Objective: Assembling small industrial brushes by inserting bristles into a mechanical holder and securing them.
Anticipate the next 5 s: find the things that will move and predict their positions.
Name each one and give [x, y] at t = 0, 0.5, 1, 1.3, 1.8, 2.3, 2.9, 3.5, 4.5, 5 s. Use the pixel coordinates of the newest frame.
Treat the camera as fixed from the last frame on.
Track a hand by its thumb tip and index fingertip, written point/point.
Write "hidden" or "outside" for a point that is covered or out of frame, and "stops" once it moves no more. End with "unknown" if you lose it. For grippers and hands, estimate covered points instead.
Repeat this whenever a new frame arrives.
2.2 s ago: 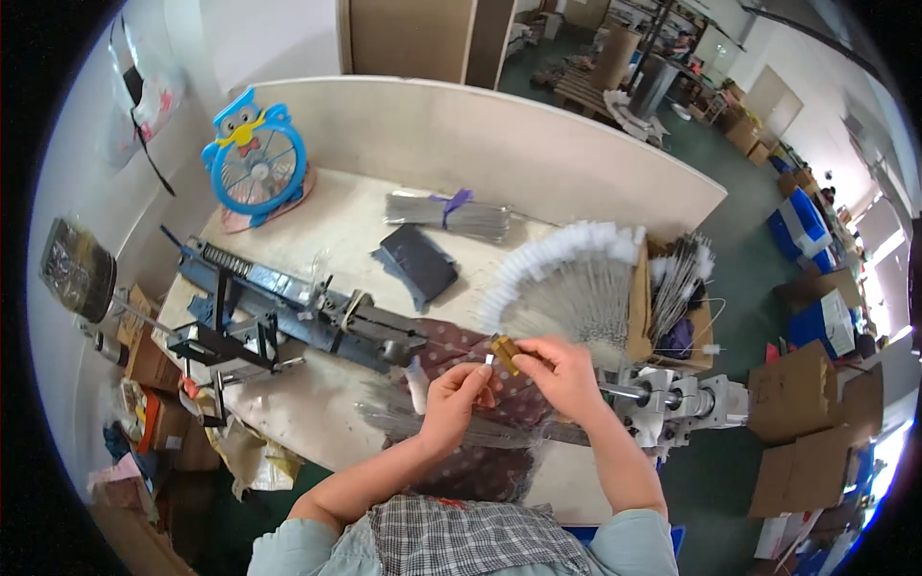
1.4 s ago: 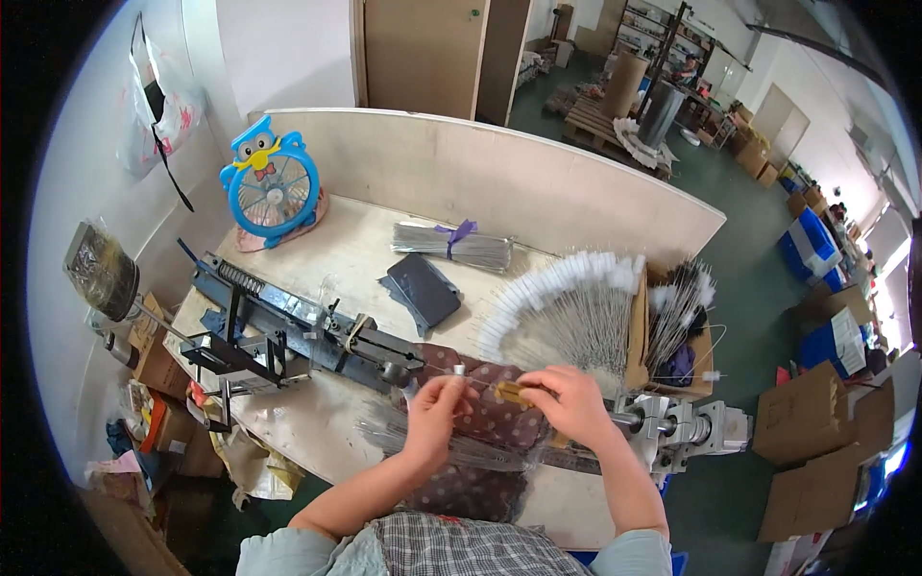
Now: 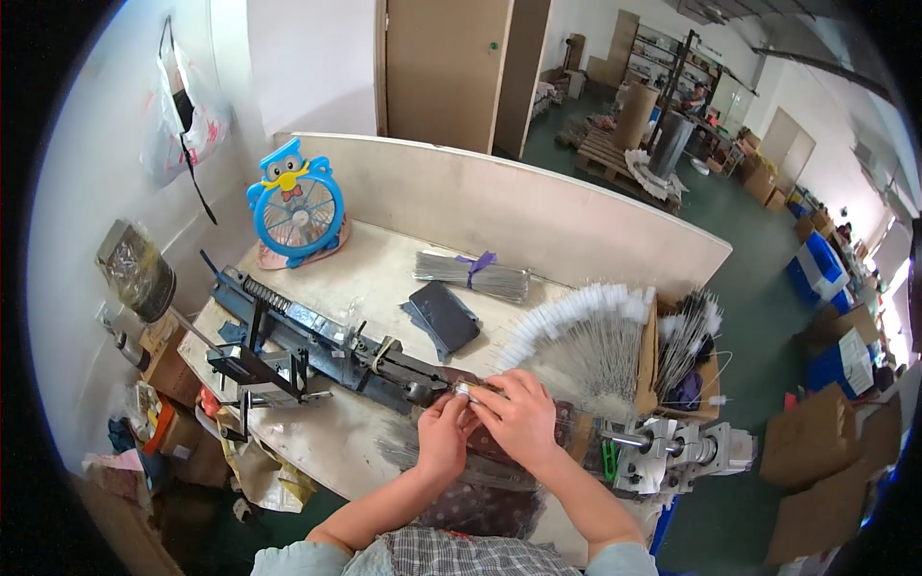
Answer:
yellow bristle holder clip: hidden [477, 390] [478, 388] [476, 386] [477, 387] [474, 401] [460, 410] stops
white bristle tuft: [462, 390] [468, 392] [474, 392] [468, 393] [474, 391] [481, 395] [481, 395] [481, 395] [486, 419] hidden
thin metal brush wire: [482, 395] [482, 395] [482, 395] [482, 395] [482, 395] [482, 395] [482, 395] [482, 395] [536, 426] hidden
thin metal brush wire: hidden hidden hidden hidden hidden hidden hidden [492, 462] [592, 397] [528, 410]
left hand: [460, 396]/[467, 397] [463, 396]/[472, 394] [457, 395]/[468, 394] [470, 400]/[470, 399] [463, 395]/[471, 395] [430, 391]/[464, 391] [237, 412]/[249, 414] [379, 432]/[386, 427] [580, 429]/[581, 419] [526, 460]/[530, 442]
right hand: [480, 406]/[479, 390] [486, 408]/[482, 389] [482, 407]/[487, 386] [486, 411]/[488, 393] [480, 405]/[488, 382] [509, 421]/[511, 409] [550, 481]/[550, 476] [564, 485]/[558, 475] [605, 404]/[605, 397] [548, 425]/[549, 419]

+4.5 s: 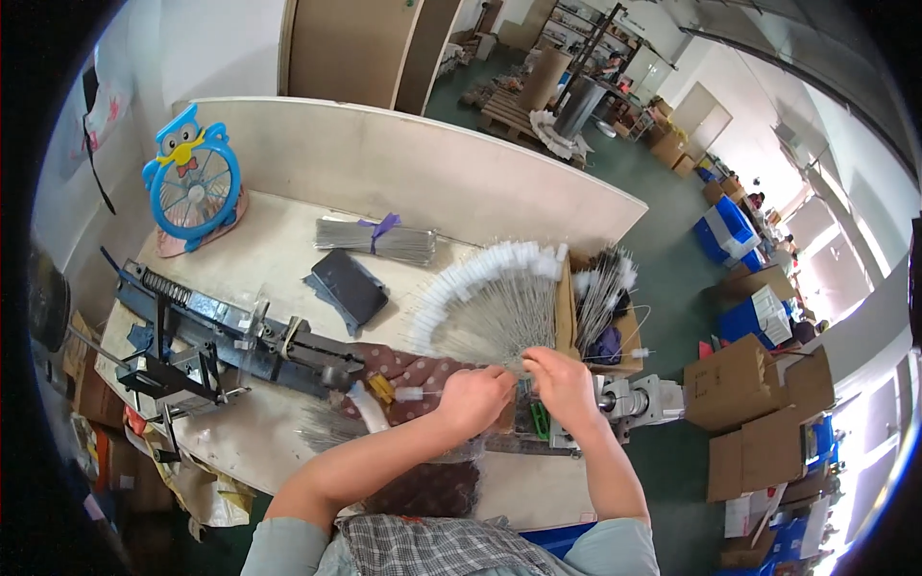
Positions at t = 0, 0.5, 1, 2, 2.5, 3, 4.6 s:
yellow bristle holder clip: [380, 387] [380, 387] [380, 387] [391, 400] [397, 407] [444, 376] [380, 367]
white-wrapped lever handle: [369, 409] [369, 409] [296, 382] [360, 406] stops
white bristle tuft: hidden hidden hidden hidden [227, 397] [426, 372] [377, 366]
thin metal brush wire: [519, 360] [457, 382] [467, 385] [429, 376] stops
left hand: [507, 391]/[506, 382] [458, 431]/[459, 411] [286, 371]/[321, 393] [284, 396]/[284, 394] [228, 400]/[235, 403] [423, 383]/[430, 388] [375, 373]/[384, 376]
right hand: [530, 365]/[530, 357] [476, 393]/[476, 386] [367, 371]/[370, 366] [386, 410]/[394, 399] [415, 412]/[410, 398] [456, 380]/[453, 368] [398, 381]/[393, 364]

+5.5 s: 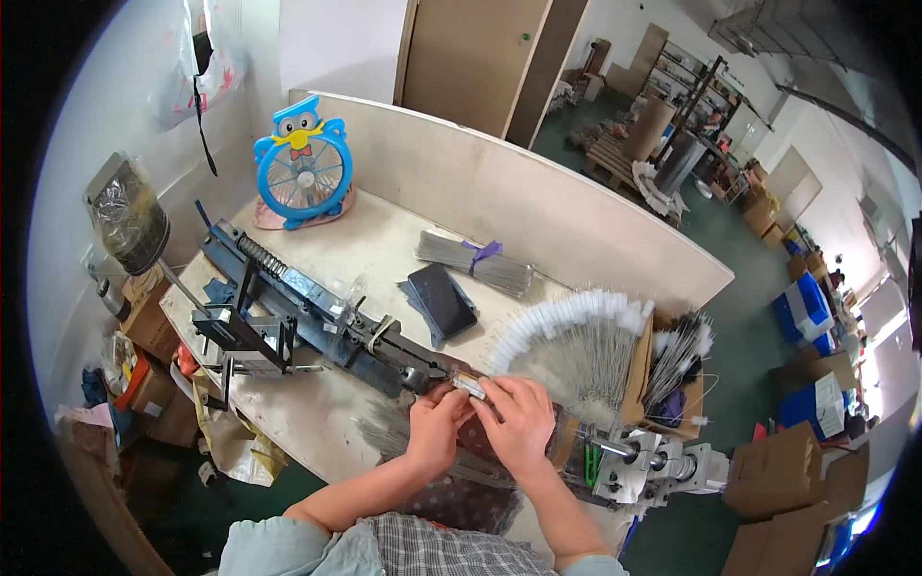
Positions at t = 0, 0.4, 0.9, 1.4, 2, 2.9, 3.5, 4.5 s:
yellow bristle holder clip: [468, 383] [466, 381] [469, 381] [465, 388] [458, 405] stops
white-wrapped lever handle: [425, 413] [425, 413] [425, 413] [425, 413] [425, 413] [437, 421] [406, 391] [406, 391]
thin metal brush wire: hidden hidden hidden hidden hidden [476, 463] [592, 396] [516, 409]
left hand: [459, 391]/[466, 387] [455, 390]/[462, 386] [462, 390]/[464, 390] [416, 378]/[457, 387] [368, 408]/[368, 393] [401, 418]/[407, 414] [475, 450]/[485, 466] [471, 444]/[481, 434]
right hand: [481, 401]/[488, 383] [476, 401]/[478, 383] [480, 399]/[486, 382] [498, 417]/[501, 405] [526, 469]/[530, 461] [537, 483]/[533, 475] [642, 442]/[639, 425] [483, 401]/[485, 396]

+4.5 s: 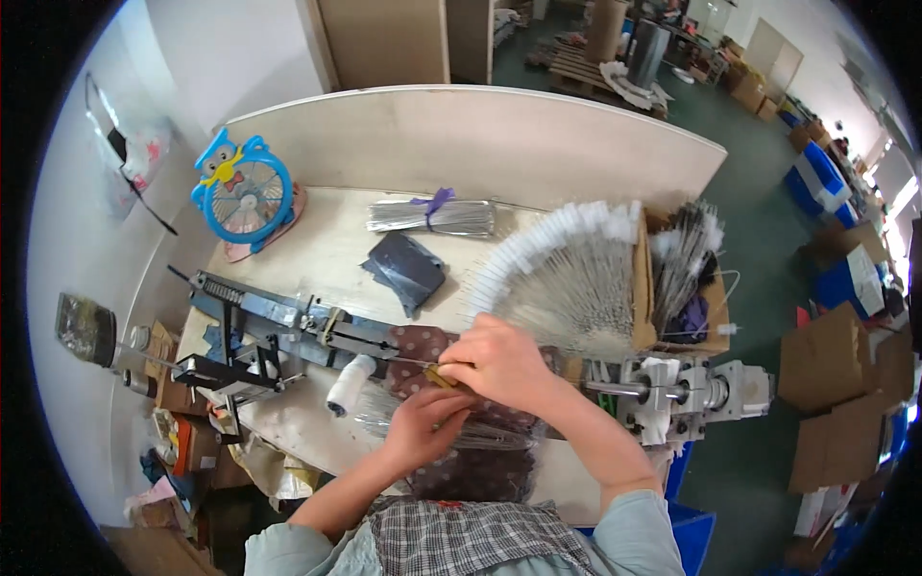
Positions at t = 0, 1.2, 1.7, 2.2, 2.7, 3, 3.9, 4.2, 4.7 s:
yellow bristle holder clip: [439, 376] hidden [435, 392] [467, 357] [481, 385] [429, 348] stops
white-wrapped lever handle: [350, 384] [401, 390] [392, 389] stops
white bristle tuft: hidden hidden [283, 386] [438, 373] [444, 358] [417, 356] stops
left hand: [460, 415]/[466, 403] [418, 402]/[408, 395] [280, 389]/[292, 391] [441, 384]/[454, 390] [452, 369]/[464, 373] [422, 361]/[436, 365] [418, 361]/[432, 361] stops
right hand: [448, 370]/[451, 364] [437, 389]/[439, 378] [449, 397]/[449, 386] [486, 364]/[485, 349] [498, 385]/[492, 368] [439, 352]/[441, 344] [439, 371]/[432, 350] [454, 372]/[447, 353] [443, 372]/[436, 351]

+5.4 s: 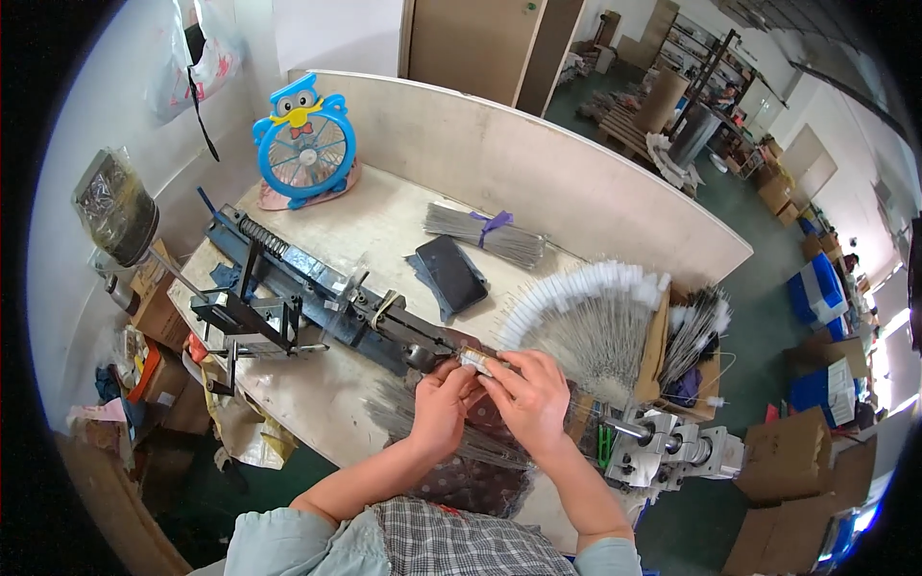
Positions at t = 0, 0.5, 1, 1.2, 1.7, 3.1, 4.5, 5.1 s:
yellow bristle holder clip: [478, 354] [471, 358] [479, 359] [475, 367] [474, 381] stops
white-wrapped lever handle: [432, 384] [432, 384] [432, 384] [432, 384] [432, 384] [416, 374] [393, 380] [444, 400]
thin metal brush wire: hidden hidden hidden hidden hidden [493, 430] [524, 385] [534, 390]
left hand: [466, 366]/[475, 363] [449, 361]/[469, 363] [464, 364]/[472, 361] [441, 359]/[467, 363] [453, 387]/[459, 376] [422, 356]/[449, 377] [397, 374]/[424, 395] [451, 388]/[428, 400]
right hand: [490, 380]/[493, 363] [473, 374]/[484, 348] [488, 380]/[498, 357] [506, 392]/[513, 377] [535, 418]/[541, 408] [552, 463]/[550, 450] [463, 367]/[467, 363] [469, 360]/[474, 350]

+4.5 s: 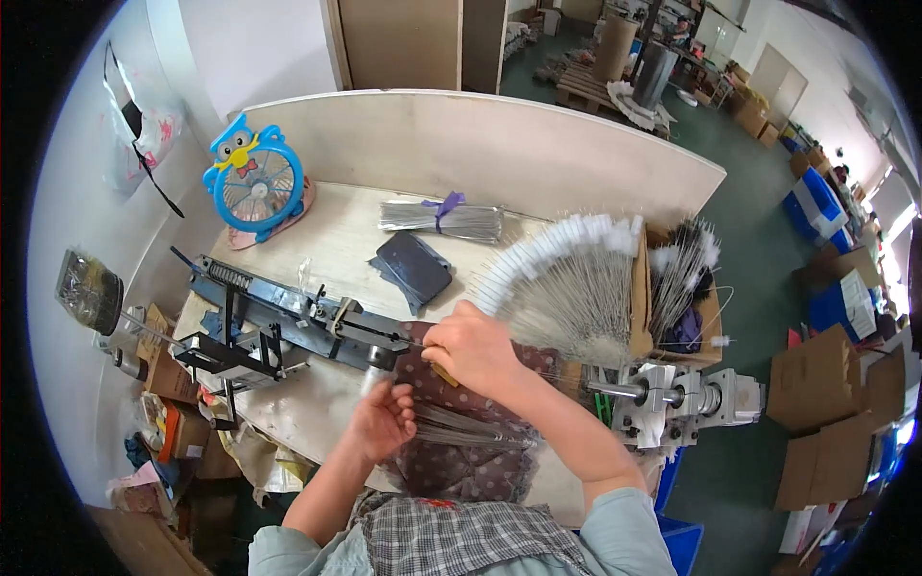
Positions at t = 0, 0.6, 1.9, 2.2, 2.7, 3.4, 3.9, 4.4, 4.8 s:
yellow bristle holder clip: [445, 374] [445, 374] [445, 374] [406, 411] [493, 377] [517, 412] [517, 378] [436, 343] [432, 353]
white-wrapped lever handle: [375, 383] [426, 393] [405, 386] [405, 386] [405, 386] [405, 386] [405, 386] hidden hidden
white bristle tuft: hidden hidden [293, 373] [361, 391] [433, 383] [489, 359] [507, 359] [436, 345] [437, 348]
left hand: [378, 377]/[407, 392] [430, 380]/[414, 395] [289, 377]/[295, 381] [345, 396]/[352, 400] [428, 390]/[435, 394] [483, 367]/[490, 372] [499, 367]/[506, 370] [431, 354]/[441, 358] [417, 347]/[448, 355]
right hand: [428, 357]/[433, 352] [432, 349]/[434, 338] [448, 404]/[449, 395] [451, 422]/[441, 416] [505, 402]/[505, 392] [532, 411]/[526, 397] [538, 382]/[534, 366] [455, 347]/[457, 336] [452, 353]/[456, 340]

